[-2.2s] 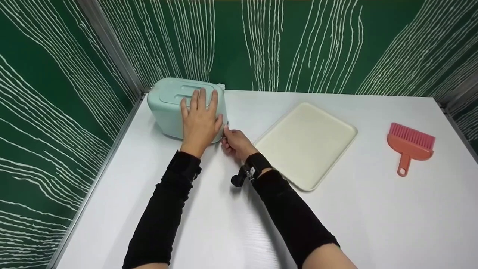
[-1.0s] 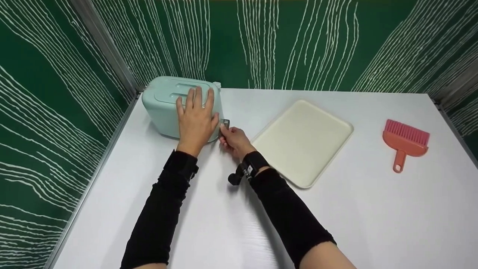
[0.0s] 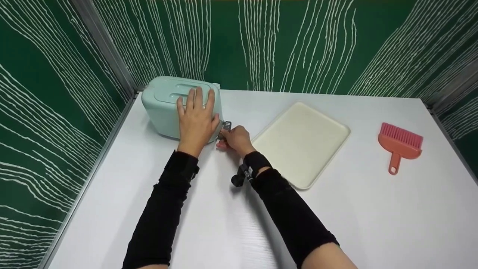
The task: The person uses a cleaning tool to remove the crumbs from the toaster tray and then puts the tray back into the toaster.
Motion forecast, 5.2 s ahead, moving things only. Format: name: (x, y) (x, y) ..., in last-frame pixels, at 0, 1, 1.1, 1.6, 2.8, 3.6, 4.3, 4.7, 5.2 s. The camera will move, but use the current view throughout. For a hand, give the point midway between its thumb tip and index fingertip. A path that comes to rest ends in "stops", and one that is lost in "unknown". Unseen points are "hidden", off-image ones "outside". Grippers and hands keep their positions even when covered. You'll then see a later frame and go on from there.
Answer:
metal toaster crumb tray: (226, 126) (227, 127) (227, 127) (227, 128) (231, 129) (233, 129) (236, 129) (236, 129) (241, 129)
right hand: (233, 133) (236, 128) (237, 128) (240, 127) (250, 128) (254, 131) (256, 130) (258, 130) (265, 130)

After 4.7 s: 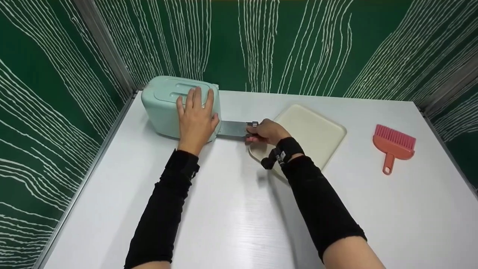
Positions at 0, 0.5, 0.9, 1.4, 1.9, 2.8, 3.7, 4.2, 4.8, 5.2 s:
metal toaster crumb tray: (235, 129) (239, 129) (242, 129) (250, 126) (257, 125) (272, 120) (284, 120) (286, 121) stops
left hand: (223, 100) (223, 100) (223, 100) (223, 100) (223, 100) (223, 100) (223, 100) (225, 100) (250, 107) (272, 116)
right hand: (256, 130) (263, 130) (267, 130) (274, 130) (282, 128) (297, 125) (311, 128) (314, 129) (317, 131) (318, 131)

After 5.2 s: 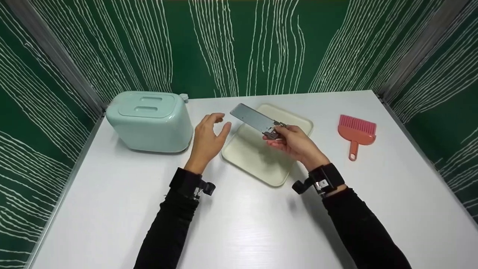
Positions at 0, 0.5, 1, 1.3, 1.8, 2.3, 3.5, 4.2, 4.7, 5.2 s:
metal toaster crumb tray: (256, 121) (254, 119) (254, 117) (255, 116) (255, 115) (258, 116) (261, 122) (258, 130) (253, 134) (253, 137)
left hand: (237, 118) (254, 123) (270, 129) (272, 127) (270, 127) (268, 125) (266, 130) (260, 137) (254, 141) (253, 143)
right hand: (283, 128) (280, 126) (277, 128) (274, 129) (269, 130) (264, 133) (293, 136) (350, 135) (361, 149) unknown

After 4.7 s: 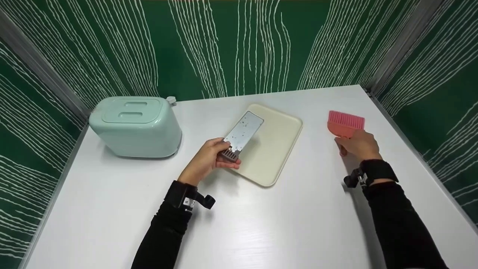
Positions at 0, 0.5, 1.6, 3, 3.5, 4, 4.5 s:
metal toaster crumb tray: (242, 134) (242, 138) (248, 141) (240, 156) (240, 156) (244, 151) (237, 155)
orange hand brush with pink bristles: (345, 128) hidden (317, 120) (266, 139) (265, 137) (271, 132) (264, 140)
left hand: (243, 141) (243, 143) (248, 147) (255, 144) stops

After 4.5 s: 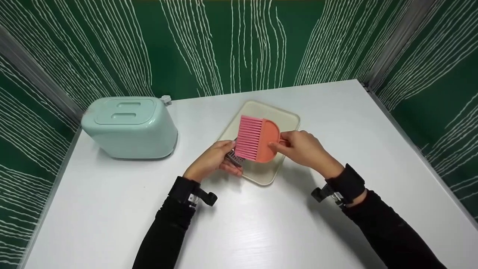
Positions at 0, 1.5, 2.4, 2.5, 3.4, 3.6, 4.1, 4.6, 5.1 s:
metal toaster crumb tray: (235, 155) (236, 152) (240, 147) (241, 146) (243, 144) (245, 142) (239, 147) (242, 145) (238, 154)
orange hand brush with pink bristles: (261, 140) (260, 139) (265, 136) (267, 134) (268, 136) (271, 130) (263, 141) (268, 133) (258, 142)
right hand: (287, 147) (288, 145) (292, 142) (293, 141) (296, 141) (299, 138) (293, 147) (297, 140) (289, 146)

